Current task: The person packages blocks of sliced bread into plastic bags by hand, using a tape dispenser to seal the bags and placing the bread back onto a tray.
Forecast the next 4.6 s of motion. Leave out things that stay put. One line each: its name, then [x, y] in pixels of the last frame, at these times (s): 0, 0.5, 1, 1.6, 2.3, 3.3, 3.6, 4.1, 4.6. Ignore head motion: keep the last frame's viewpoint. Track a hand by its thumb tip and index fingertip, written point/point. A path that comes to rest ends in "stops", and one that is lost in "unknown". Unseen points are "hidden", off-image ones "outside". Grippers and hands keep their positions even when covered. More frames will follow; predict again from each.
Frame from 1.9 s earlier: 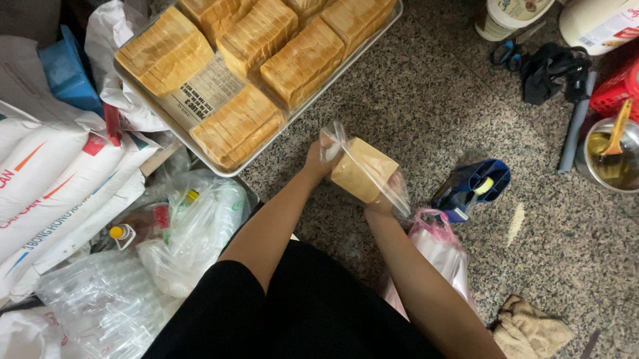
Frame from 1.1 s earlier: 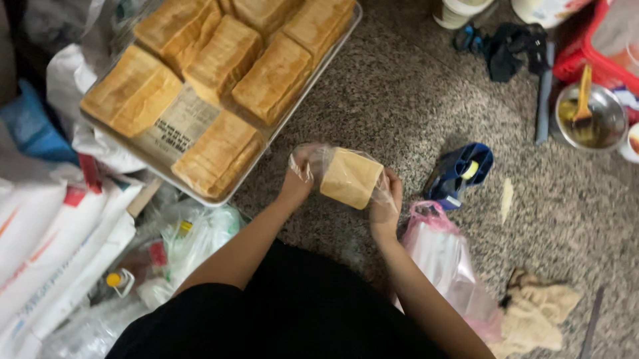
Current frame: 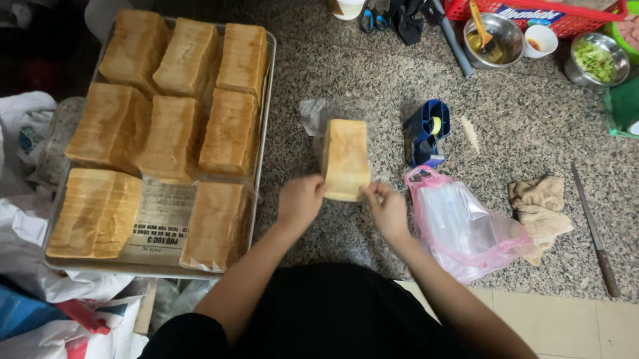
sliced bread loaf in clear plastic bag: [346, 160] [365, 156] [350, 170] [356, 173] [330, 185] [323, 209] [326, 196] [316, 210] [316, 205]
left hand: [327, 184]/[322, 188] [320, 136]/[311, 156] [335, 105]/[335, 124] [337, 189]/[326, 162] [310, 152]/[335, 158] [277, 174]/[321, 173] [278, 179]/[323, 177] [269, 179]/[313, 187] [272, 182]/[319, 182]
right hand: [365, 191]/[366, 197] [438, 132]/[437, 144] [402, 190]/[409, 205] [401, 137]/[408, 100] [358, 152]/[329, 172] [369, 166]/[362, 166] [381, 155]/[382, 157] [387, 153]/[376, 171] [384, 158]/[362, 164]

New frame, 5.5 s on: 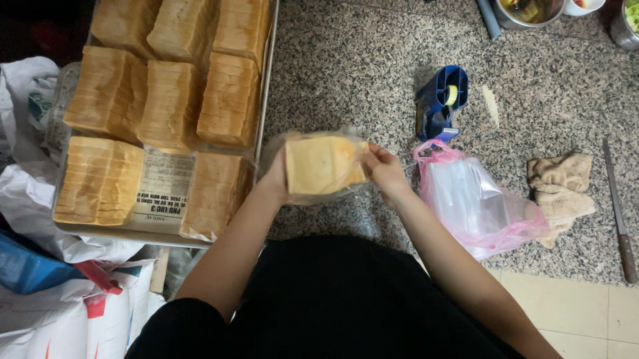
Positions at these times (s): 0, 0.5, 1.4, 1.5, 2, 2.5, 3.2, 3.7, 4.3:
sliced bread loaf in clear plastic bag: [321, 165] [361, 154] [368, 149] [366, 147] [364, 148] [367, 151] [367, 159] [344, 153] [350, 160]
left hand: [305, 134]/[335, 150] [328, 126]/[358, 133] [327, 122]/[353, 133] [330, 118]/[356, 128] [328, 120]/[369, 128] [342, 111]/[378, 134] [364, 197]/[357, 184] [316, 164]/[307, 154] [310, 163]/[312, 126]
right hand: [368, 152]/[360, 149] [391, 137]/[361, 145] [405, 111]/[361, 133] [395, 115]/[359, 137] [391, 108]/[352, 134] [403, 124]/[357, 136] [382, 121]/[381, 114] [402, 126]/[405, 131] [428, 130]/[423, 120]

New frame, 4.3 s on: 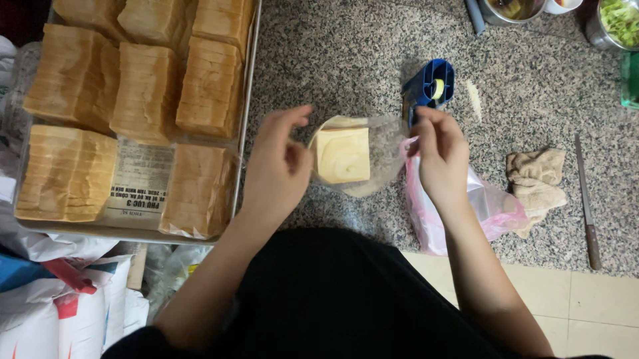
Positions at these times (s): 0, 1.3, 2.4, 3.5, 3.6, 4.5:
sliced bread loaf in clear plastic bag: [342, 154] [342, 151] [341, 156] [337, 152] [335, 151] [336, 164]
left hand: [302, 155]/[306, 117] [323, 148]/[304, 126] [352, 102]/[348, 92] [326, 177]/[313, 132] [340, 192]/[329, 146] [347, 199]/[351, 159]
right hand: [421, 125]/[417, 116] [350, 163]/[376, 130] [330, 181]/[333, 146] [336, 176]/[351, 134] [340, 175]/[362, 132] [330, 142]/[321, 129]

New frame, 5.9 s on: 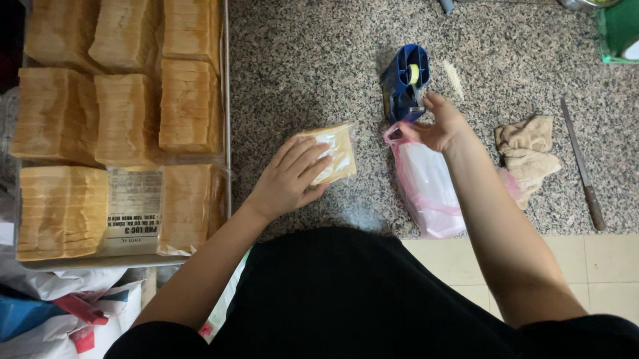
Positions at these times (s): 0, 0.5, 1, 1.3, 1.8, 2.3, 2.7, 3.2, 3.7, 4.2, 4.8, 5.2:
sliced bread loaf in clear plastic bag: [326, 155] [324, 153] [327, 152] [327, 151] [327, 151] [325, 151] [326, 151] [328, 152] [326, 153] [329, 157] [262, 177] [95, 249]
strip of clear tape: hidden hidden [413, 120] [410, 122] [379, 126] [355, 166] [348, 168] [330, 174] hidden hidden hidden hidden
left hand: [328, 184]/[328, 158] [328, 180]/[329, 154] [327, 180]/[329, 155] [326, 180]/[328, 154] [325, 180]/[329, 157] [326, 179]/[325, 149] [327, 181]/[315, 147] [333, 186]/[327, 154] [326, 182]/[338, 176] [341, 196]/[350, 158] [252, 180]/[166, 144] [122, 272]/[112, 259]
right hand: [432, 95]/[421, 101] [423, 110]/[415, 112] [419, 122]/[413, 125] [412, 125]/[403, 125] [382, 125]/[377, 122] [373, 166]/[385, 157] [371, 186]/[382, 172] [355, 195]/[368, 176] [392, 192]/[366, 194] [372, 193]/[361, 194] [322, 158]/[293, 158] [141, 179]/[150, 176]

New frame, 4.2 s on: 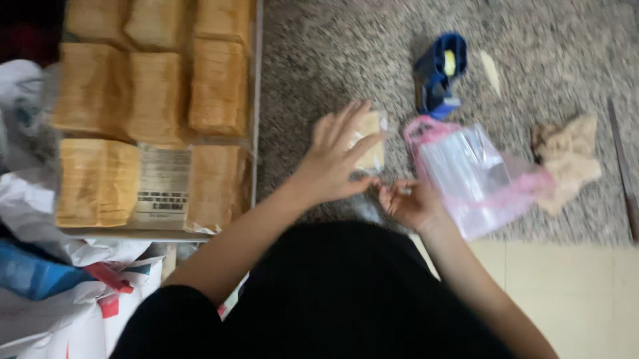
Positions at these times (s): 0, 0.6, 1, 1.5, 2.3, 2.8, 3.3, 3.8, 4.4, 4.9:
sliced bread loaf in clear plastic bag: [359, 144] [300, 154] [144, 212] [162, 198] [171, 199] [160, 190] stops
unwrapped sliced bread loaf: [98, 182] [98, 182] [98, 182] [98, 182] [98, 182] [98, 182] [129, 200] [93, 202] [324, 130] [355, 144]
left hand: [369, 183]/[382, 144] [284, 160]/[205, 120] [156, 242]/[148, 230] [171, 210]/[139, 207] [141, 174]/[176, 182] [125, 204]/[122, 198] [108, 229]/[138, 212] [130, 227]/[98, 210] [334, 158]/[332, 126] [306, 119]/[305, 121]
right hand: [398, 184]/[386, 185] [353, 143]/[323, 143] [179, 155]/[185, 153] [197, 173]/[218, 165] [186, 156]/[192, 177] [162, 180]/[183, 150] [118, 168]/[132, 157] [103, 189]/[116, 172] [355, 140]/[339, 138] [389, 120]/[357, 127]

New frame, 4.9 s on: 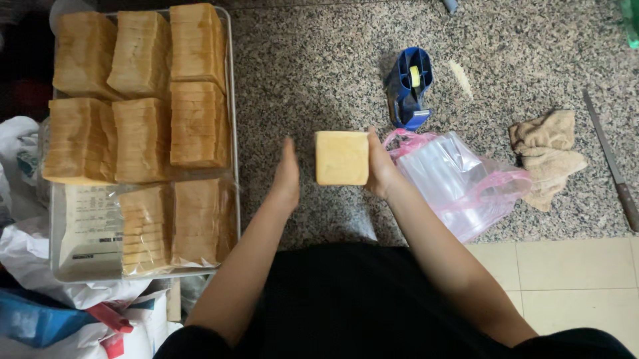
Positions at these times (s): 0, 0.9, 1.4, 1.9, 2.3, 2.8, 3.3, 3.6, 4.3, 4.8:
unwrapped sliced bread loaf: [341, 158] [349, 153] [340, 128] [341, 132] [343, 132] [338, 129] [330, 130] [328, 134] [333, 149] [337, 150]
left hand: [289, 139]/[291, 140] [316, 129]/[330, 121] [312, 110]/[334, 120] [312, 170]/[315, 145] [328, 159]/[329, 151] [301, 115]/[301, 116] [303, 94]/[312, 84] [298, 104]/[309, 98] [345, 102]/[336, 107] [304, 162]/[292, 141]
right hand: [372, 130]/[342, 140] [376, 129]/[356, 120] [364, 106]/[346, 120] [367, 168]/[365, 138] [366, 155]/[354, 153] [374, 164]/[359, 168] [363, 94]/[351, 85] [353, 96]/[343, 86] [363, 167]/[331, 174] [366, 162]/[370, 150]

